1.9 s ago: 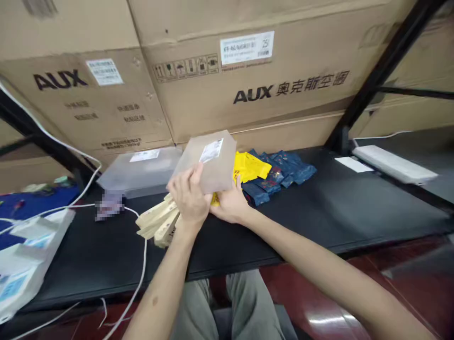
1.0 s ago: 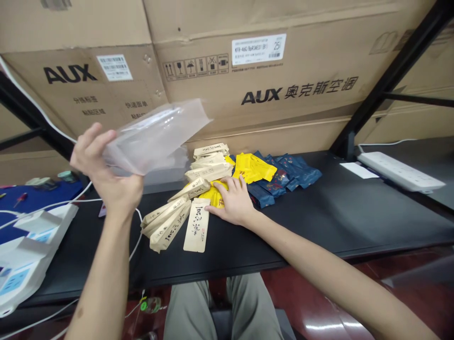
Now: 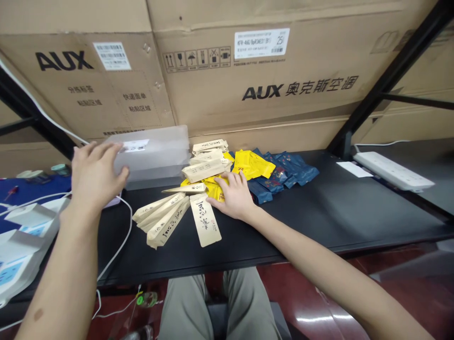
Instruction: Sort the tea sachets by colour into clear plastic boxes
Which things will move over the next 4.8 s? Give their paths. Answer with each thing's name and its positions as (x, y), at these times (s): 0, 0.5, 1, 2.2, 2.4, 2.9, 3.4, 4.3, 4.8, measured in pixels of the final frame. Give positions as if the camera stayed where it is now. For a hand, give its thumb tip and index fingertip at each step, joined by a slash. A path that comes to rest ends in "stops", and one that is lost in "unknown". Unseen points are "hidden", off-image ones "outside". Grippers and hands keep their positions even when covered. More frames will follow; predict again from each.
clear plastic box with white label: (145, 154) (138, 154) (138, 154) (138, 154) (138, 154) (138, 154) (138, 154) (142, 218) (148, 213)
bunch of beige tea sachets: (162, 218) (177, 208) (199, 187) (225, 184) (227, 183) (223, 182) (211, 197) stops
yellow tea sachet: (214, 190) (218, 190) hidden (287, 195) (290, 190) (286, 196) stops
left hand: (134, 163)/(127, 142) (189, 214)/(183, 191) (219, 202)/(209, 182) (234, 204)/(226, 179) (231, 205)/(225, 180) (230, 198)/(212, 172) (186, 176)/(170, 151) (160, 244)/(155, 222) (163, 233)/(159, 220)
right hand: (206, 199)/(215, 180) (210, 195)/(216, 178) (232, 177)/(239, 167) (233, 183)/(242, 169) (240, 178)/(245, 169) (235, 178)/(244, 162) (233, 183)/(241, 166) (234, 182)/(242, 167) (239, 180)/(242, 166)

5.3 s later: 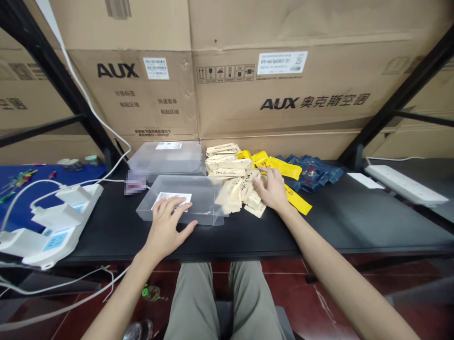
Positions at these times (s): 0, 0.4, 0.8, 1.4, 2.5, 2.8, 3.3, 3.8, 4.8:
clear plastic box with white label: (181, 199) (175, 197) (174, 196) (173, 195) (169, 194) (170, 195) (173, 196) stops
beige tea sachet: hidden hidden hidden (252, 183) (215, 197) (201, 198) (195, 199) (193, 202) (178, 187)
left hand: (191, 218)/(191, 205) (187, 214)/(185, 203) (204, 217)/(199, 201) (200, 206)/(201, 211) (199, 207)/(199, 214) (204, 213)/(203, 213) (177, 209)/(168, 197) stops
right hand: (254, 178)/(257, 169) (255, 178)/(257, 170) (254, 178)/(256, 169) (252, 180)/(258, 168) (216, 205)/(209, 199) (216, 201)/(207, 200) (213, 199)/(201, 195) (198, 204)/(191, 201) (181, 191)/(181, 194)

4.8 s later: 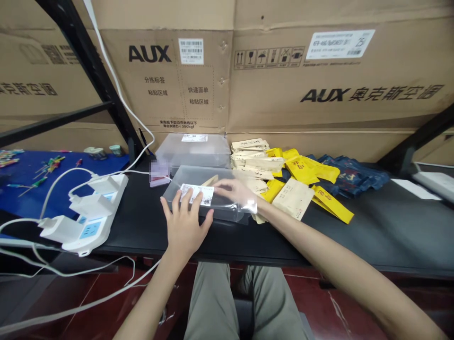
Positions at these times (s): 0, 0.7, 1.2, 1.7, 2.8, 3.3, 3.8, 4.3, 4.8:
beige tea sachet: (208, 184) (181, 182) (172, 185) stops
beige tea sachet: (293, 199) (293, 199) (293, 199) (293, 199) (288, 204) (292, 200) (296, 195) (297, 193) (252, 200)
left hand: (209, 209)/(201, 194) (208, 209)/(201, 195) (209, 211)/(202, 195) (207, 209)/(201, 194) (207, 209)/(201, 195) (207, 210)/(202, 195) (222, 219)/(219, 197) (244, 207)/(244, 204) (238, 208)/(240, 206)
right hand: (213, 189)/(210, 192) (199, 205)/(187, 201) (197, 204)/(185, 203) (203, 197)/(195, 200) (281, 188)/(283, 182) (284, 221)/(284, 202) (287, 218)/(286, 209) (313, 208)/(316, 199) (274, 211)/(266, 205)

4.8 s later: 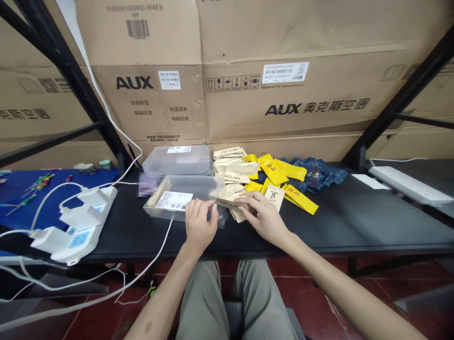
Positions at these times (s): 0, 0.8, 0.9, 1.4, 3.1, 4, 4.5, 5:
beige tea sachet: (229, 200) (201, 199) (201, 198) (184, 192) (161, 192) stops
beige tea sachet: (233, 178) (233, 178) (233, 178) (233, 178) (233, 178) (232, 177) (233, 178) (243, 179)
left hand: (213, 206)/(215, 205) (186, 215)/(184, 203) (186, 215)/(184, 203) stops
right hand: (243, 207)/(236, 202) (209, 203)/(211, 200) (207, 202)/(211, 200) (200, 194)/(202, 197) (176, 207)/(168, 193) (245, 180)/(243, 177) (244, 183)/(241, 180) (251, 179)/(248, 178)

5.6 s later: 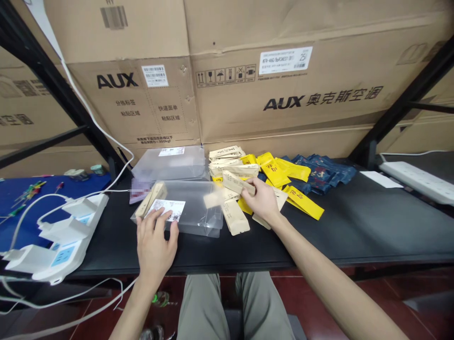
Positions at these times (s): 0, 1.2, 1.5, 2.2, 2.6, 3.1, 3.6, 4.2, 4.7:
beige tea sachet: (239, 184) (248, 196) (227, 211) (192, 214) (189, 207) (186, 203) (178, 201) (156, 199) (154, 199)
left hand: (174, 223)/(172, 213) (205, 219)/(209, 205) (204, 220)/(208, 205) (185, 228)/(177, 213) (181, 228)/(177, 214) stops
right hand: (245, 189)/(244, 186) (255, 196)/(250, 190) (235, 211)/(231, 209) (212, 211)/(205, 211) (197, 208)/(192, 202) (184, 210)/(194, 187) (190, 219)/(183, 216) (184, 215)/(179, 213) (181, 213)/(174, 208)

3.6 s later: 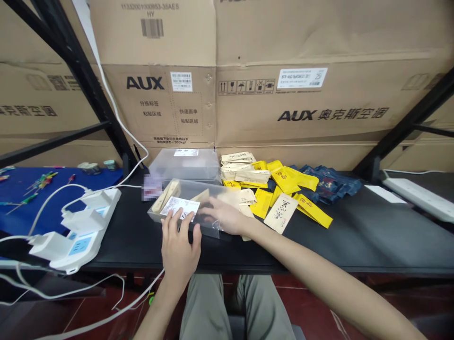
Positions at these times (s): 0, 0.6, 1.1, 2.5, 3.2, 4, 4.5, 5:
beige tea sachet: (198, 199) (173, 196) stops
beige tea sachet: (281, 213) (281, 213) (281, 213) (278, 214) (284, 212) (267, 210) (224, 215) (214, 210)
left hand: (195, 225)/(193, 213) (195, 225)/(194, 213) (195, 225)/(194, 213) (194, 225)/(193, 214) (194, 225)/(194, 214) (224, 222)/(226, 219) (222, 224)/(224, 225) (196, 228)/(193, 214)
right hand: (204, 218)/(197, 215) (197, 215)/(191, 213) (193, 213)/(186, 207) (277, 203)/(287, 195) (285, 198)/(295, 190) (278, 208)/(286, 208) (235, 219)/(233, 216) (226, 216)/(220, 202)

